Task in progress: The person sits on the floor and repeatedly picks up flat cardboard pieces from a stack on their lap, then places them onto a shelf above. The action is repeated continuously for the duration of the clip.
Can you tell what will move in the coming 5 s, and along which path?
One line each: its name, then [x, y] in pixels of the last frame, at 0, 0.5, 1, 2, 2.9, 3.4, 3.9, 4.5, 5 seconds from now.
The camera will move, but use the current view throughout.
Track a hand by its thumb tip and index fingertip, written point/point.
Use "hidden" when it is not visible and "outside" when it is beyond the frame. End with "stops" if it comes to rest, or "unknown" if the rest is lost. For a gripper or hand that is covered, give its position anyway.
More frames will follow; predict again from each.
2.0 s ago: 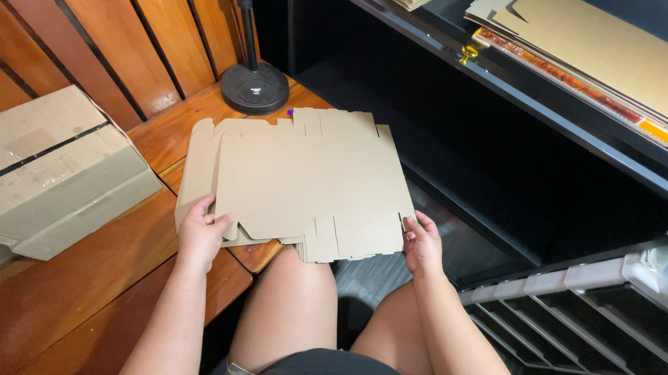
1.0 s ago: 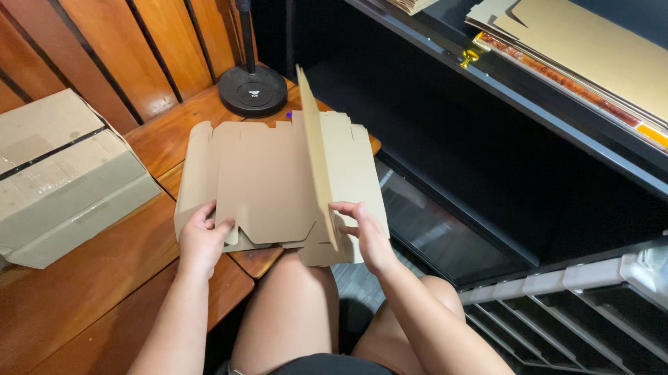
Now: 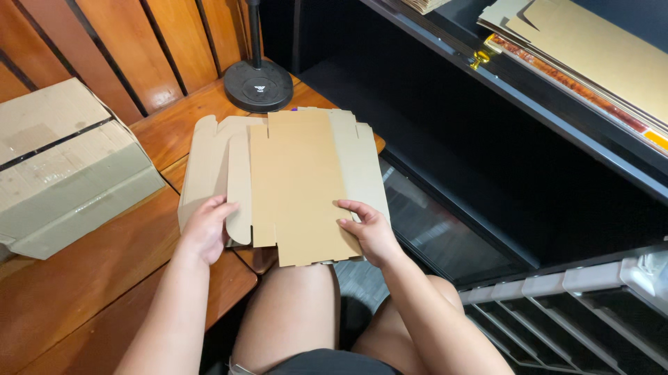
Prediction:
flat die-cut cardboard box blank: [300, 187] [317, 188] [312, 139] [362, 132] [667, 11] [629, 39] [616, 48] [612, 53] [602, 62]
left hand: [239, 202]/[234, 193] [277, 180]/[269, 172] [289, 150]/[267, 154] [271, 190]/[264, 145] [573, 16]/outside [560, 17]/outside [535, 25]/[529, 5] [529, 33]/[528, 33] [519, 33]/[509, 8]
right hand: [339, 222]/[340, 202] [376, 216]/[377, 189] [378, 216]/[380, 212] [445, 228]/[461, 185] outside outside outside outside outside

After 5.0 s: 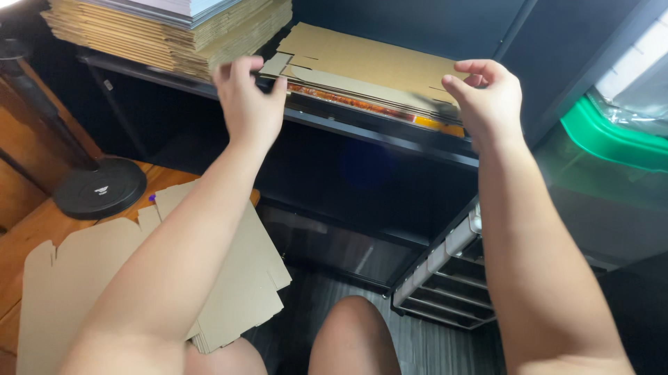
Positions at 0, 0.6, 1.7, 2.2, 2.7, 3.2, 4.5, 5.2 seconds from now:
flat die-cut cardboard box blank: [104, 266] [104, 266] [81, 306] [80, 306] [70, 310] [59, 317] [81, 306] [49, 311]
left hand: [282, 79]/[263, 64] [110, 326]/[79, 318] outside outside outside outside [23, 369]/outside [54, 337]/[18, 339]
right hand: [446, 78]/[455, 72] [303, 227]/[305, 222] [273, 272]/[286, 277] [274, 270]/[286, 275] [276, 272]/[285, 275] [277, 272]/[286, 273] [284, 266]/[284, 275] [264, 294]/[274, 260]

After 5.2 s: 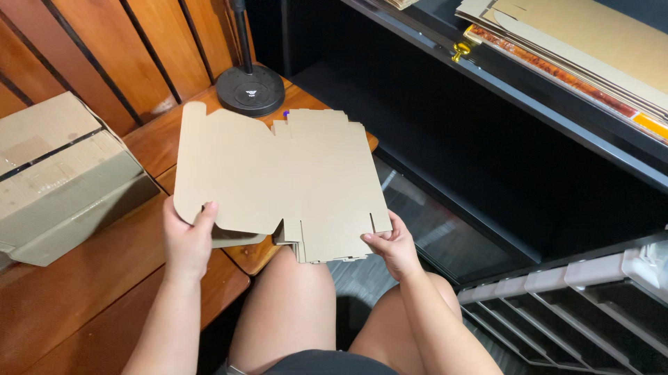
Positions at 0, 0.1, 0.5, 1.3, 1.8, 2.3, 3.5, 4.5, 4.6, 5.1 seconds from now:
flat die-cut cardboard box blank: [282, 179] [285, 179] [323, 169] [345, 184] [345, 184] [347, 184] [308, 159] [307, 160] [312, 158] [327, 167]
left hand: [215, 202]/[192, 193] [227, 200]/[208, 179] [320, 232]/[316, 201] [259, 207]/[271, 213] [245, 221]/[250, 216] [313, 184]/[297, 181] [302, 188]/[289, 176] [313, 190]/[298, 175] [296, 184]/[278, 169] [263, 199]/[256, 188]
right hand: [363, 237]/[378, 211] [363, 238]/[378, 213] [364, 238]/[379, 212] [364, 238]/[378, 215] [367, 235]/[379, 216] [372, 230]/[381, 214] [412, 221]/[399, 228] [372, 214]/[387, 196] [380, 214]/[395, 195] [408, 221]/[432, 195]

